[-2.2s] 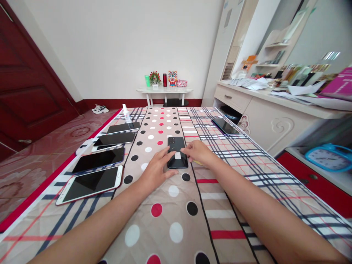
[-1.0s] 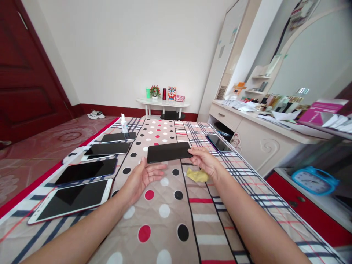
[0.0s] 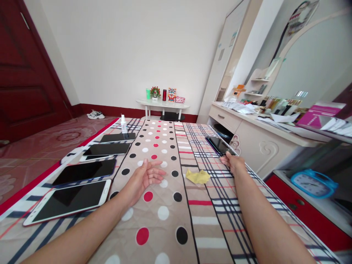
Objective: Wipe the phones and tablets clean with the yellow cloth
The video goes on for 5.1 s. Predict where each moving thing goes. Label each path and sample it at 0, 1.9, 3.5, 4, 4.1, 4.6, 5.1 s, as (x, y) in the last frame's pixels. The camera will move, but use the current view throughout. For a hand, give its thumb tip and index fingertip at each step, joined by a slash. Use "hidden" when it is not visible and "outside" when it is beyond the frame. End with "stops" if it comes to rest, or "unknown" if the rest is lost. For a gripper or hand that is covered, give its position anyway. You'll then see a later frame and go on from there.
blue-purple smartphone: (86, 171) (86, 171) (158, 163) (172, 177) (172, 177) (172, 174) (171, 171)
yellow cloth: (198, 177) (198, 177) (198, 177) (198, 177) (197, 178) (168, 190) (167, 179)
left hand: (149, 159)/(162, 163) (63, 211)/(80, 184) (158, 170)/(148, 153) (168, 204)/(167, 167) (168, 203)/(167, 164) (163, 194)/(164, 160) (165, 193)/(162, 157)

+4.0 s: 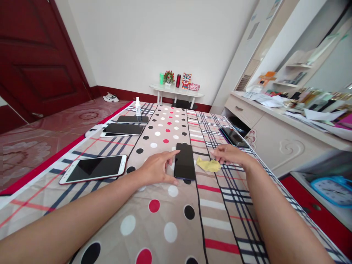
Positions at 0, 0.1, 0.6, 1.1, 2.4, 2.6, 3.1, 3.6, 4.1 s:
yellow cloth: (208, 165) (207, 165) (179, 172) (178, 162) (187, 146) (184, 154) (196, 147) (196, 151) (191, 157)
left hand: (178, 184)/(179, 151) (178, 183)/(179, 148) (173, 174)/(176, 144) (175, 174)/(175, 142) (175, 167)/(172, 140) stops
right hand: (210, 154)/(215, 157) (208, 167)/(208, 161) (183, 175)/(181, 176) (179, 161)/(174, 162) (187, 146)/(184, 146) (186, 153)/(183, 152) (200, 148)/(197, 147) (196, 153)/(193, 151) (191, 156)/(189, 155)

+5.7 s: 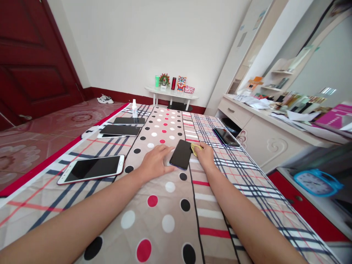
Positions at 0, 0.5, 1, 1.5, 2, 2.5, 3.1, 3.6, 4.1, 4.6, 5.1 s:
blue-purple smartphone: (181, 154) (181, 154) (184, 154) (183, 153) (183, 154) (182, 147) (178, 155) (178, 152) (180, 149) (178, 147) (181, 145)
yellow cloth: (195, 148) (187, 148) (188, 141) (190, 153) (195, 150) (192, 149) (189, 143) (193, 145) (195, 148) (196, 145) (204, 140)
left hand: (177, 168)/(176, 148) (181, 170)/(179, 143) (178, 167)/(175, 139) (180, 168)/(180, 149) (182, 168)/(182, 150) (180, 161)/(181, 149) (174, 165)/(181, 158) (175, 156)/(178, 154) (174, 154)/(176, 152) (172, 151)/(174, 151) (169, 148)/(172, 147)
right hand: (196, 147)/(193, 146) (190, 153)/(184, 151) (193, 141)/(188, 140) (193, 157)/(188, 157) (195, 149)/(192, 146) (188, 146)/(186, 148) (192, 149)/(185, 143) (194, 145)/(187, 141) (195, 145)/(193, 140) (196, 143)/(193, 138) (201, 137)/(198, 136)

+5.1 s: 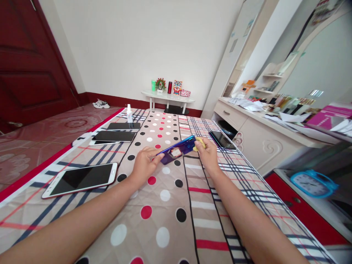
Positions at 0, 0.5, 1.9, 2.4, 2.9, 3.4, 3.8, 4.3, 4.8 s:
blue-purple smartphone: (177, 150) (173, 154) (174, 160) (171, 158) (175, 161) stops
yellow cloth: (199, 144) (181, 143) (192, 149) (196, 153) (163, 170) (182, 149) (180, 150) (178, 152) (188, 154)
left hand: (164, 154)/(167, 152) (174, 151)/(168, 154) (164, 169)/(164, 143) (165, 168)/(160, 155) (167, 178)/(169, 161) (168, 176)/(170, 149) (169, 173)/(173, 147) (169, 170)/(180, 156) (170, 174)/(169, 145)
right hand: (196, 141)/(193, 140) (182, 145)/(173, 139) (190, 149)/(188, 151) (196, 148)/(195, 154) (170, 172)/(163, 175) (184, 155)/(178, 151) (185, 154)/(178, 152) (184, 155)/(177, 152) (194, 156)/(189, 154)

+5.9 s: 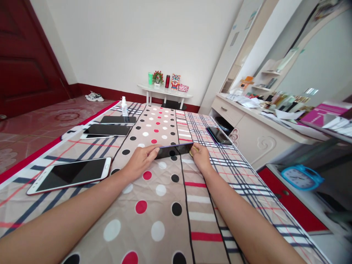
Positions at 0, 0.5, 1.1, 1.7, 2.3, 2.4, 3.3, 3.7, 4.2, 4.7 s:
blue-purple smartphone: (174, 150) (167, 151) stops
yellow cloth: (191, 153) (188, 164) (187, 163) (187, 163) (186, 163) (186, 164) (184, 163) stops
left hand: (159, 149)/(163, 153) (154, 144)/(156, 144) (157, 148)/(157, 143) stops
right hand: (191, 148)/(187, 147) (187, 146)/(182, 154) (187, 145)/(183, 152) (185, 145)/(181, 153) (184, 146)/(181, 153) (184, 146)/(181, 153) stops

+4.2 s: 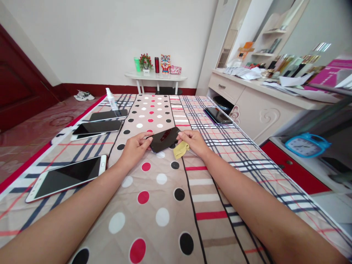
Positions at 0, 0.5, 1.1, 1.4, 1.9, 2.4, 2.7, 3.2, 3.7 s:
blue-purple smartphone: (164, 139) (164, 140) (165, 139) (166, 139) (164, 138) (165, 140) (164, 142) (223, 103) (218, 113)
yellow cloth: (180, 150) (180, 150) (185, 153) (189, 159) stops
left hand: (154, 138)/(154, 134) (154, 138)/(154, 134) (155, 138)/(154, 134) (154, 138)/(154, 133) (152, 136)/(151, 129) (149, 136)/(149, 127) (150, 135)/(149, 127) (153, 137)/(151, 128) (154, 139)/(155, 131)
right hand: (179, 133)/(178, 140) (178, 133)/(177, 140) (178, 136)/(178, 143) (186, 127)/(182, 135) (179, 132)/(182, 121) (171, 151)/(169, 129) (172, 153)/(170, 133) (218, 110)/(230, 107) (215, 117)/(226, 117)

